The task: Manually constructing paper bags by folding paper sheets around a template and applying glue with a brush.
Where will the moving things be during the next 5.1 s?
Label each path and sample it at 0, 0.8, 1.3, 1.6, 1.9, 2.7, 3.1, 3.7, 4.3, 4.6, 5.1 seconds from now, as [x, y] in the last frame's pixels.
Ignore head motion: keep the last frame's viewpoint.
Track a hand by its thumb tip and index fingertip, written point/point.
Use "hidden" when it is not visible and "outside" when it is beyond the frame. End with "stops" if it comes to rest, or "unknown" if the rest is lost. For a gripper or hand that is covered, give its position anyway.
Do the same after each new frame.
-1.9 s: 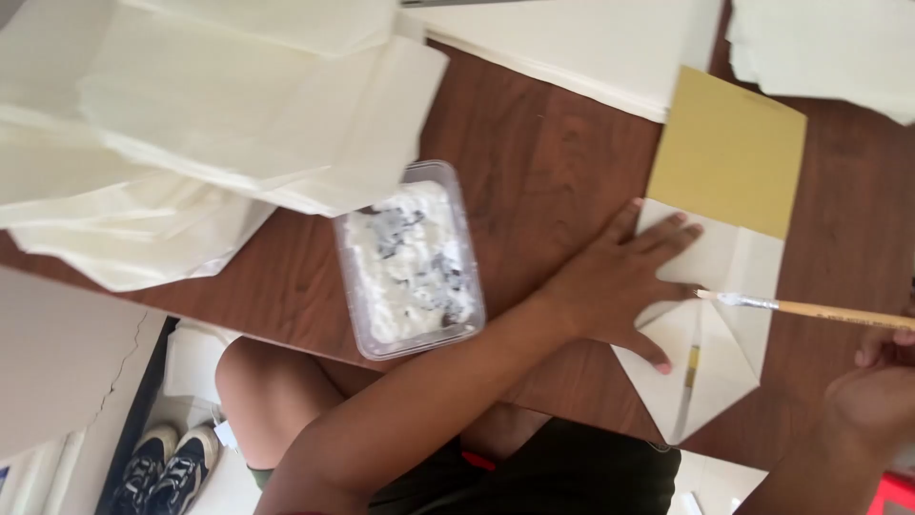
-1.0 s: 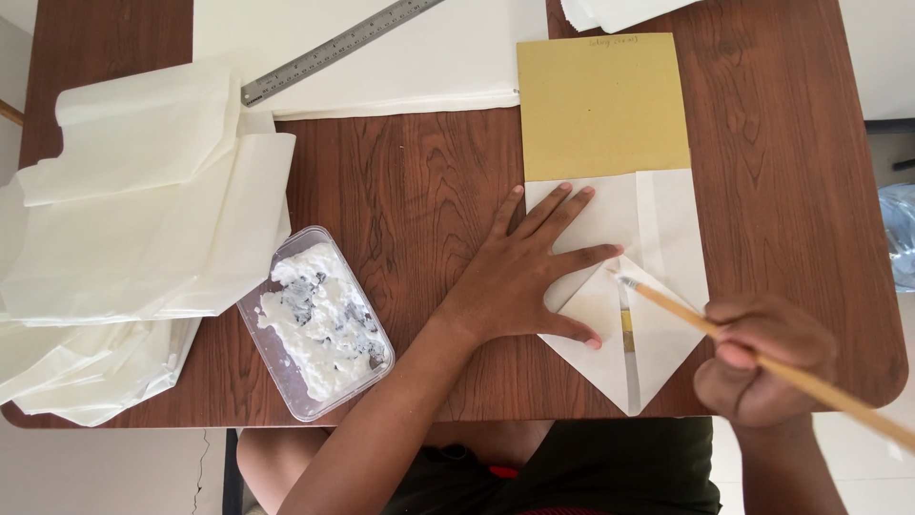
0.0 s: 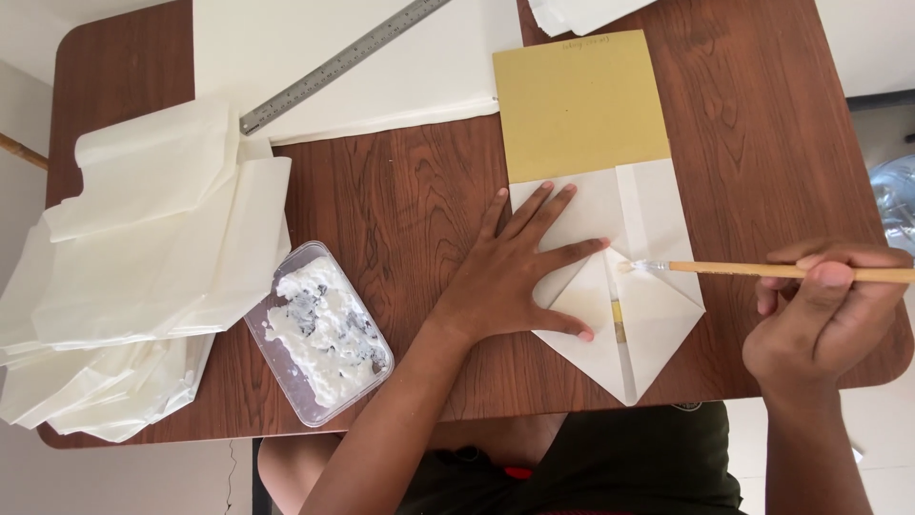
wooden-handled glue brush: [779, 270] [793, 321] [776, 369] [760, 369] [777, 291] [760, 359] [775, 305] [677, 282] [336, 240] [317, 273] [317, 273]
half-folded white paper bag: [612, 272] [617, 270] [615, 273] [614, 274] [614, 275] [613, 277] [613, 275] [619, 263] [601, 249] [597, 261] [588, 281]
left hand: [591, 337]/[606, 243] [593, 336]/[608, 244] [592, 336]/[606, 243] [592, 338]/[606, 243] [590, 338]/[605, 243] [590, 336]/[605, 242] [591, 336]/[604, 242] [603, 323]/[611, 238] [522, 278]/[498, 207] [543, 289]/[541, 224] [559, 297]/[555, 279]
right hand: [838, 262]/[819, 263] [802, 328]/[761, 317] [768, 367]/[755, 343] [722, 357]/[708, 332] [798, 283]/[773, 281] [761, 352]/[743, 330] [808, 308]/[779, 294] [743, 310]/[728, 318] [314, 280]/[333, 245] [382, 274]/[387, 231] [627, 298]/[627, 275]

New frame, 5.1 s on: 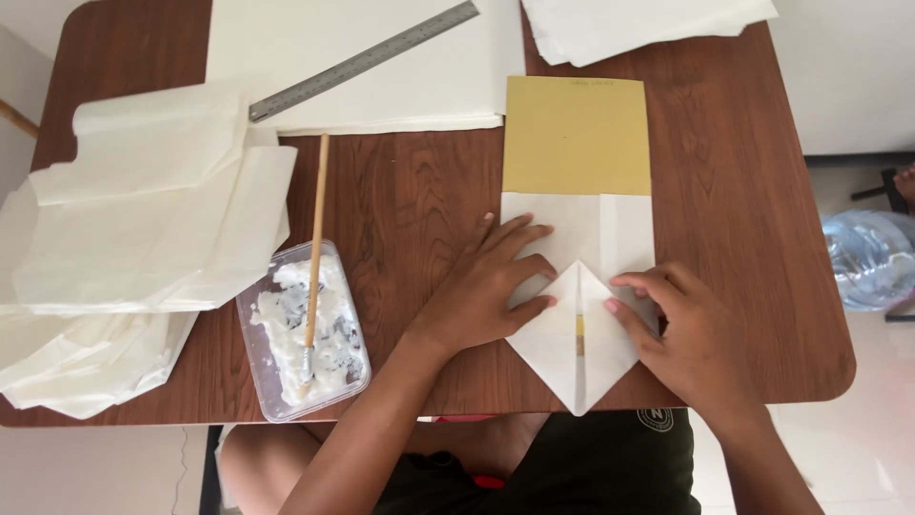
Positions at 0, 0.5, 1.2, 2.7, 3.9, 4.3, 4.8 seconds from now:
left hand: [551, 299]/[548, 282] [555, 294]/[557, 289] [542, 309]/[548, 300] [527, 315]/[538, 310] [522, 320]/[533, 312] [565, 403]/[573, 332] [575, 426]/[578, 340]
right hand: [613, 304]/[613, 284] [609, 308]/[608, 289] [609, 311]/[604, 304] [583, 339]/[577, 344] [577, 393]/[568, 360] [589, 409]/[581, 356] [592, 397]/[594, 339]

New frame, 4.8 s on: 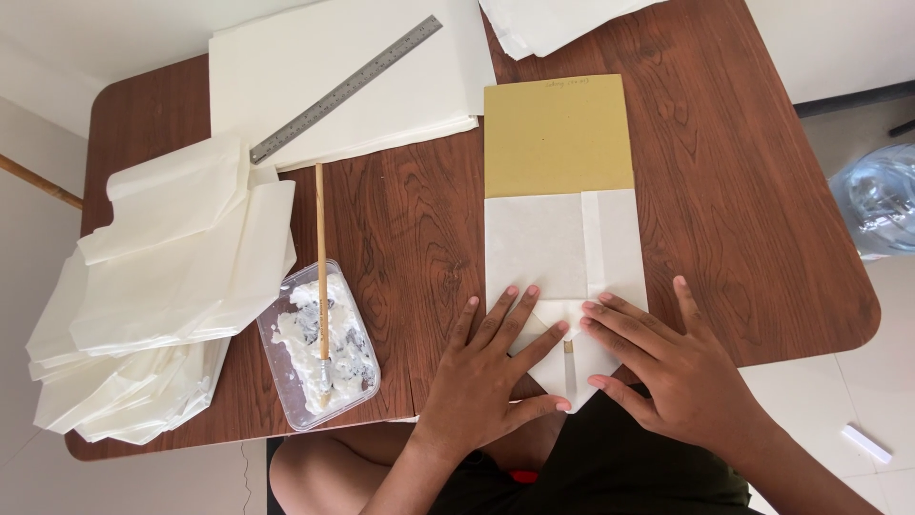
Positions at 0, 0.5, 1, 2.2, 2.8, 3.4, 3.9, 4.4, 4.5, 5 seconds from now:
wooden-handled glue brush: [323, 280] [323, 280] [323, 280] [433, 359] [436, 375] [457, 348] [738, 211] [797, 230] [785, 233] [798, 265]
half-folded white paper bag: [566, 286] [609, 275] [599, 258] [599, 258] [599, 258] [599, 258] [599, 258] [615, 271] [612, 272] [646, 304]
left hand: [573, 405]/[568, 322] [549, 442]/[543, 389] [324, 450]/[251, 435] [360, 398]/[276, 403] [357, 398]/[275, 406] [368, 392]/[271, 403] [396, 449]/[361, 425] [603, 280]/[532, 232] [620, 283]/[545, 230] [652, 319]/[592, 278]
right hand: [591, 376]/[582, 319] [637, 345]/[630, 310] [392, 360]/[384, 339] [373, 372]/[380, 357] [374, 389]/[383, 379] [405, 361]/[411, 353] [786, 205]/[766, 211] [795, 215]/[788, 228] [792, 222]/[784, 232] [823, 248]/[810, 264]

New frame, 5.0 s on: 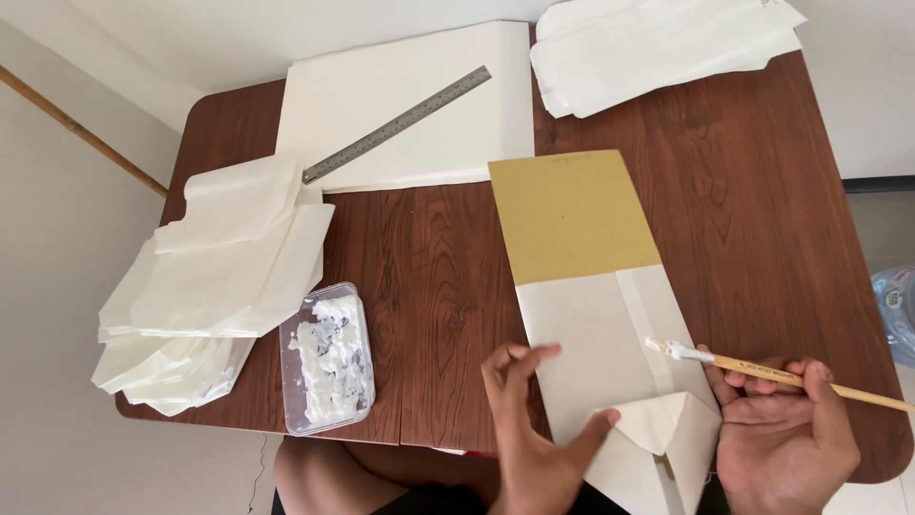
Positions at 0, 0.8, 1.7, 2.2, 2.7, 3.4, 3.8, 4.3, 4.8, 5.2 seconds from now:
wooden-handled glue brush: [786, 378] [691, 476] [642, 483] [655, 491] [689, 399] [694, 482] [690, 475] [667, 458] [667, 488] [645, 495]
half-folded white paper bag: [623, 383] [521, 297] stops
yellow cardboard template: [572, 216] [467, 174] stops
left hand: [612, 406]/[561, 353] [492, 336]/[487, 306] [498, 353]/[509, 325] [499, 358]/[522, 332] [504, 363]/[523, 337] [505, 363]/[524, 337] [503, 364]/[522, 336] [508, 370]/[519, 334] stops
right hand: [812, 367]/[795, 381] [679, 470]/[678, 460] [626, 464]/[631, 458] [646, 479]/[651, 471] [703, 393]/[704, 394] [684, 479]/[688, 463] [678, 468]/[679, 453] [642, 431]/[649, 439] [640, 454]/[649, 464] [636, 487]/[640, 467]

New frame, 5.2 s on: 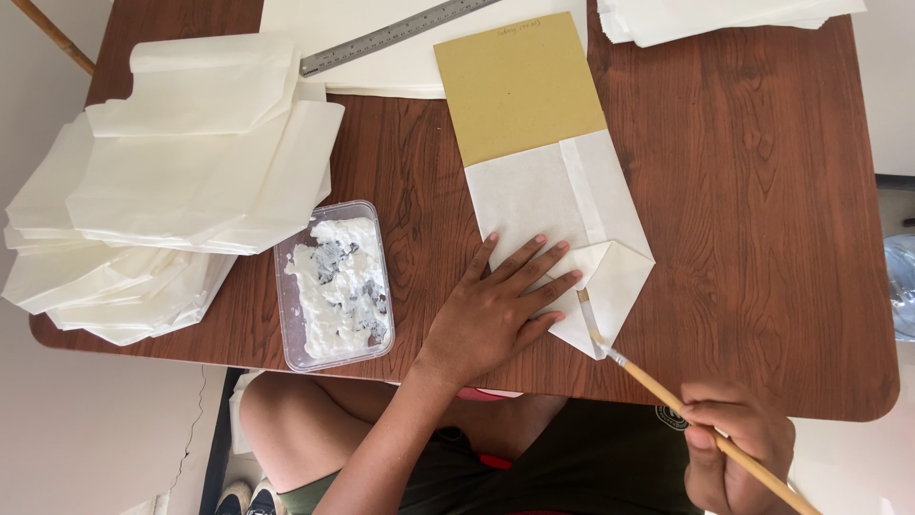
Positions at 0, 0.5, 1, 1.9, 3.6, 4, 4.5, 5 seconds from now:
wooden-handled glue brush: [715, 436] [733, 427] [759, 426] [761, 427] hidden hidden hidden hidden
half-folded white paper bag: [562, 240] [560, 241] [559, 242] [552, 240] [582, 232] stops
left hand: [562, 312]/[578, 274] [558, 310]/[582, 275] [559, 319]/[595, 282] [548, 307]/[593, 286] [563, 313]/[571, 286] [561, 307]/[567, 274] [541, 297]/[528, 294] [283, 434]/[296, 418]
right hand: [699, 429]/[692, 411] [722, 421]/[713, 404] [745, 418]/[729, 406] [734, 416]/[715, 401] unknown

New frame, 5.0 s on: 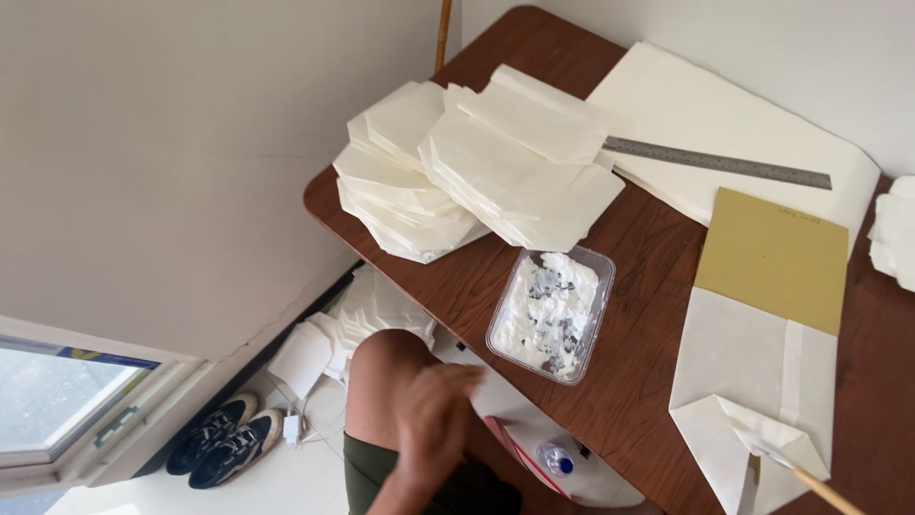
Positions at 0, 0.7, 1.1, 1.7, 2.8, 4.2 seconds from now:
wooden-handled glue brush: hidden [666, 415] [635, 408] [669, 399] [701, 395] outside
left hand: [472, 392]/[486, 387] [545, 388]/[492, 307] [546, 379]/[495, 309] [549, 381]/[498, 309] [553, 383]/[499, 311] [747, 476]/[746, 435]

